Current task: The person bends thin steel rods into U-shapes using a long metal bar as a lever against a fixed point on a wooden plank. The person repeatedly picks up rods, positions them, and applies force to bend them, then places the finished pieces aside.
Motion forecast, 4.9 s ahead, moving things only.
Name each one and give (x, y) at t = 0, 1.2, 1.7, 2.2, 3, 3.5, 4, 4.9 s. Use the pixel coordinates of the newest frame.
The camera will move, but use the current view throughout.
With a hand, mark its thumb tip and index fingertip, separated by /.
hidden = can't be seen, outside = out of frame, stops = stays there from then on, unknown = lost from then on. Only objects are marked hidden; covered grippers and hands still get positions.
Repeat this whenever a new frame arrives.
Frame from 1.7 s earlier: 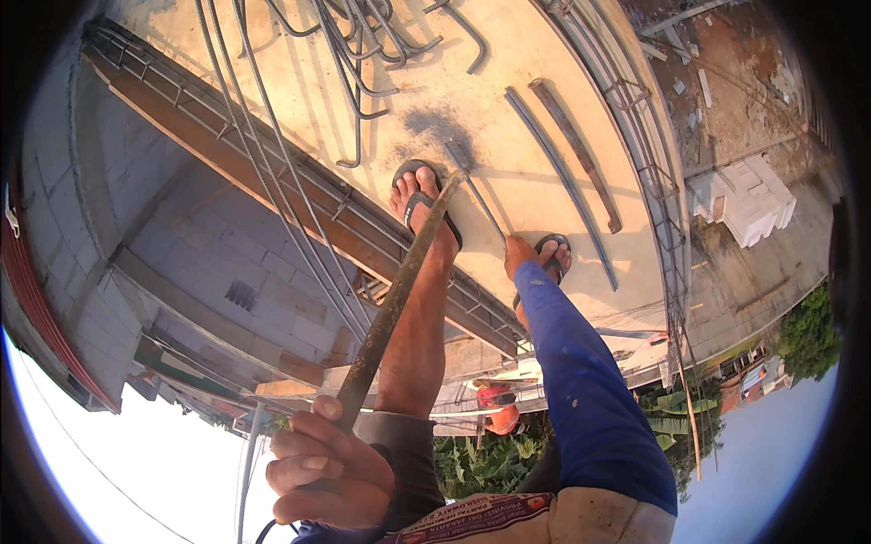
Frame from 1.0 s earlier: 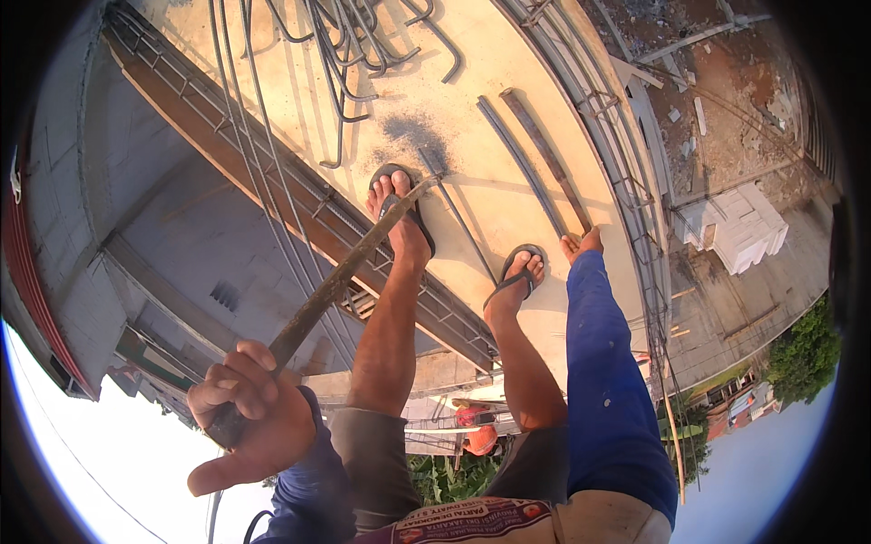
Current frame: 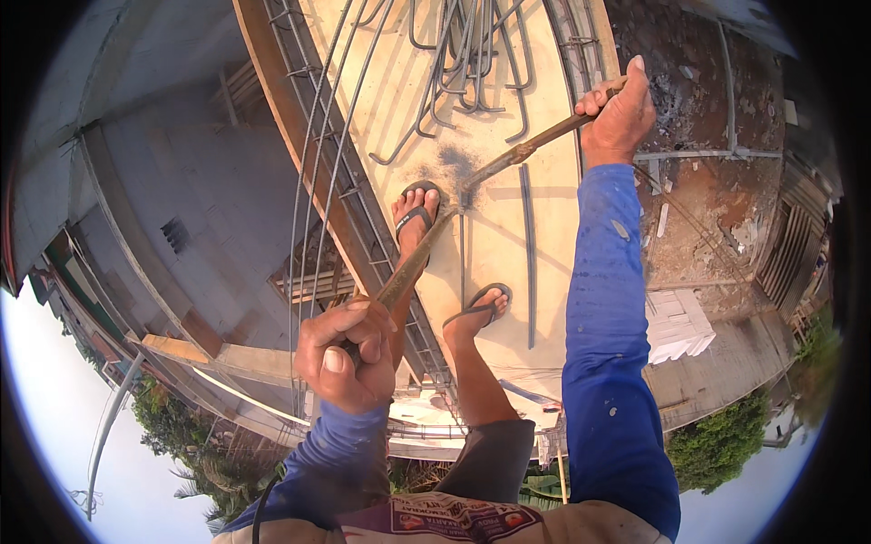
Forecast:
long dark metal bending bar: (407, 272) (370, 228) (424, 282) (466, 300) (437, 281) (456, 302) (434, 281) (435, 242)
rusty bending bar with pipe sleeve: (538, 141) (439, 123) (488, 211) (588, 374) (486, 279) (483, 292) (551, 264) (542, 234)
thin steel rod: (463, 261) (441, 249) hidden hidden (466, 283) (479, 305) (514, 306) (491, 230)
left hand: (328, 358)/(356, 309) (347, 337)/(370, 287) (302, 339)/(336, 304) (351, 333)/(383, 294) (409, 331)/(433, 292) (405, 357)/(431, 315) (322, 346)/(347, 299) (350, 346)/(339, 313)
right hand: (638, 63)/(616, 90) (437, 13)/(445, 24) (435, 196)/(456, 208) (486, 347)/(479, 327) (491, 336)/(503, 321) (475, 361)/(490, 352) (552, 345)/(562, 336) (466, 242)/(472, 246)

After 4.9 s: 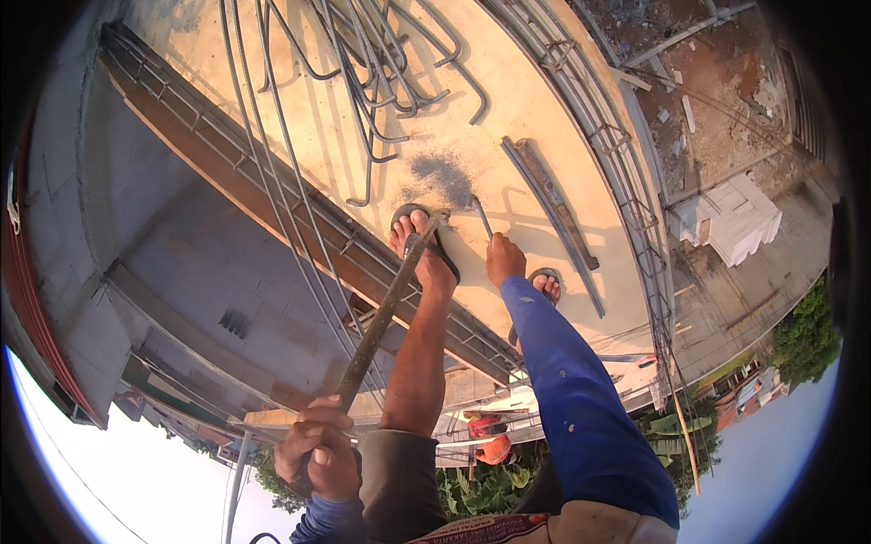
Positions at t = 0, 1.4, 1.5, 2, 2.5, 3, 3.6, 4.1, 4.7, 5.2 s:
long dark metal bending bar: (385, 316) (303, 324) (320, 317) (313, 321) (333, 313) (389, 321) (411, 314) (396, 320) (379, 311) (369, 284)
rusty bending bar with pipe sleeve: (559, 201) (559, 201) (559, 201) (559, 201) (559, 201) (559, 201) (559, 201) (543, 194) (550, 198) (582, 213)
thin steel rod: (489, 231) (414, 153) (436, 174) (437, 210) (481, 249) (481, 256) (485, 257) (477, 266) stops
left hand: (319, 463)/(306, 431) (250, 418)/(246, 390) (248, 416)/(250, 390) (251, 419)/(254, 393) (246, 437)/(258, 407) (301, 463)/(319, 437) (279, 473)/(324, 425) (256, 483)/(241, 415) (226, 452)/(228, 425) (203, 427)/(204, 407)
right hand: (482, 241)/(491, 242) (426, 150)/(436, 149) (436, 171)/(446, 171) (446, 206)/(453, 204) (487, 258)/(492, 257) (483, 266)/(488, 264) (496, 262)/(500, 260) (593, 247)/(581, 254) (581, 250)/(573, 246) (627, 264)/(619, 259)

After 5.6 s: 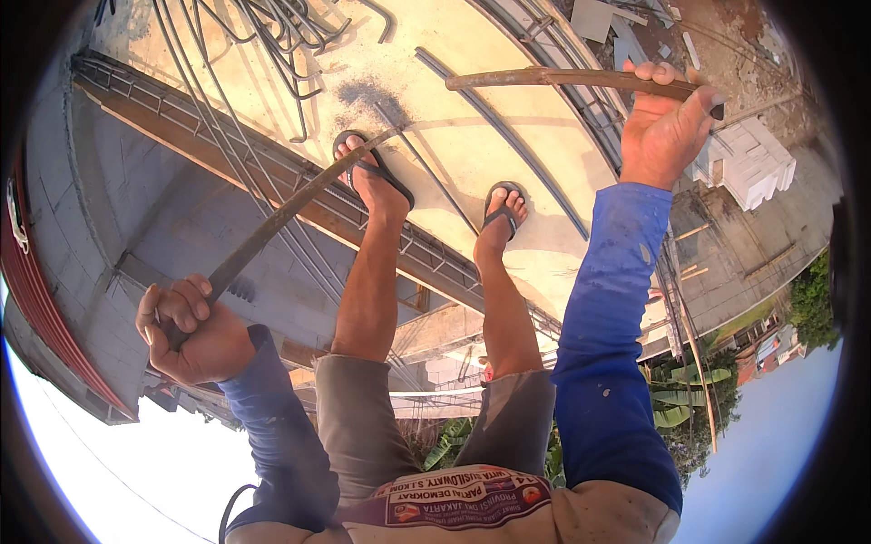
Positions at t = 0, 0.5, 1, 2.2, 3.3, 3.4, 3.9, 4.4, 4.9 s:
long dark metal bending bar: (272, 224) (298, 198) (297, 187) (327, 180) (316, 198) (281, 217) (207, 230) (167, 224) (176, 213)
rusty bending bar with pipe sleeve: (572, 78) (590, 267) (596, 303) (510, 303) (619, 323) (632, 312) (356, 43) (322, 46) (311, 45)
thin steel rod: (438, 182) (438, 182) (438, 182) (411, 186) (440, 186) stops
left hand: (154, 333)/(154, 292) (143, 320)/(153, 273) (134, 303)/(152, 261) (131, 267)/(164, 228) (134, 275)/(166, 224) (147, 277)/(180, 224) (165, 308)/(188, 276) (158, 331)/(179, 290) (155, 336)/(177, 294)
right hand: (716, 100)/(678, 73) (611, 226)/(605, 236) (609, 292)/(598, 295) (464, 362)/(469, 356) (576, 375)/(584, 365) (606, 349)/(615, 338) outside outside outside

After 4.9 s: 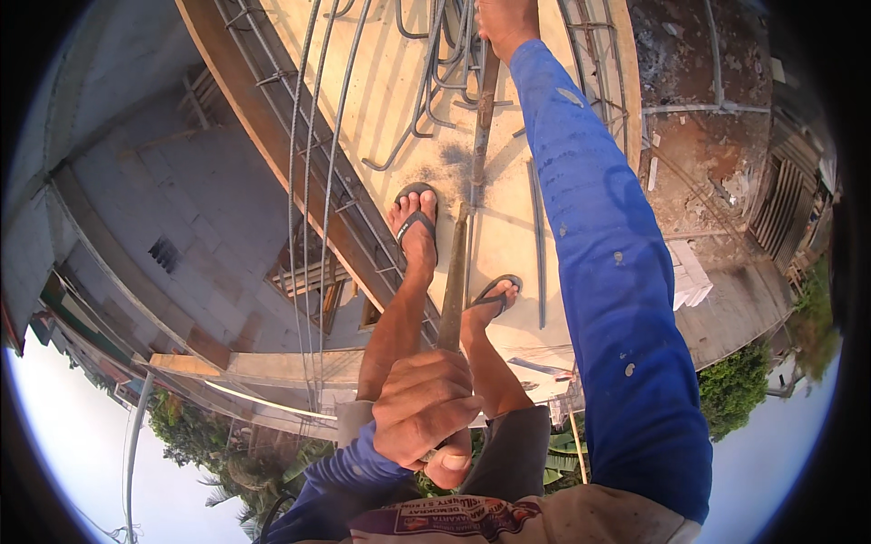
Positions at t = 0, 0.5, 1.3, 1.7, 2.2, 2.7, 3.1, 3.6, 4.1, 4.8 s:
long dark metal bending bar: (453, 292) (448, 286) (510, 331) (516, 375) (543, 360) (501, 344) (466, 330) (479, 342) (471, 380) (501, 337)
rusty bending bar with pipe sleeve: (485, 109) (479, 117) (500, 30) (541, 316) (566, 335) (521, 291) (493, 264) (493, 262) (548, 280) (550, 238)
thin steel rod: (470, 261) (469, 261) (480, 265) (479, 264) (485, 271) (476, 264) (469, 257) (469, 276) stops
left hand: (468, 460)/(475, 405) (464, 463)/(473, 405) (437, 449)/(457, 401) (449, 469)/(471, 422) (457, 464)/(479, 417) (542, 375)/(542, 351) (532, 409)/(534, 378) (530, 440)/(532, 408) (465, 425)/(455, 397) (454, 457)/(433, 427)
right hand: outside outside/(474, 7) (466, 7)/(461, 39) (480, 298)/(489, 288) (503, 389)/(502, 376) (515, 313)/(522, 302) (496, 341)/(509, 326) (486, 361)/(500, 352) (582, 328)/(589, 320) (541, 288)/(551, 285)

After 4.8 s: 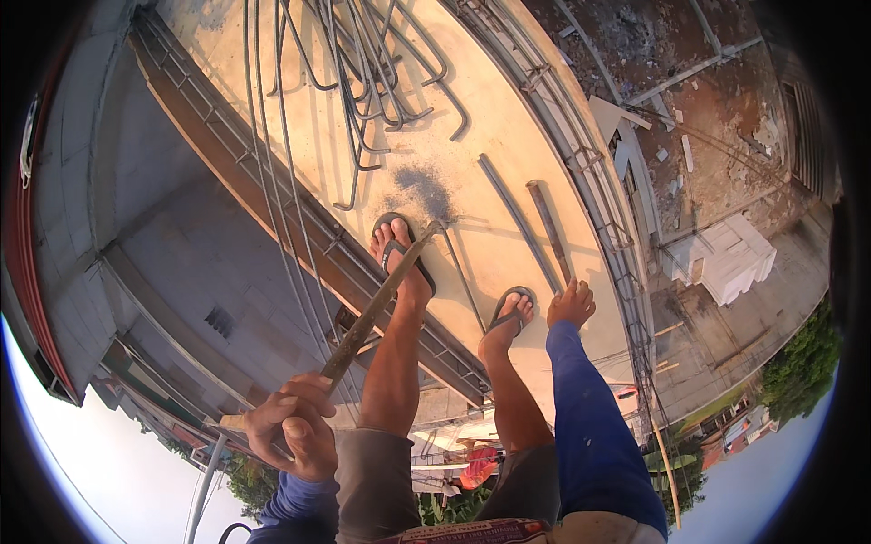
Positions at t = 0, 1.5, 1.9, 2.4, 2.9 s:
long dark metal bending bar: (370, 316) (356, 288) (365, 301) (385, 291) (344, 289)
thin straight steel rod: hidden (531, 229) (530, 242) (539, 259) (507, 165)
left hand: (301, 429)/(292, 396) (234, 393)/(242, 378) (249, 410)/(269, 398) (237, 402)/(257, 395) (233, 388)/(271, 375)
right hand: (564, 294)/(575, 289) (545, 253)/(554, 240) (530, 254)/(541, 247) (527, 255)/(533, 250) (497, 165)/(510, 173)

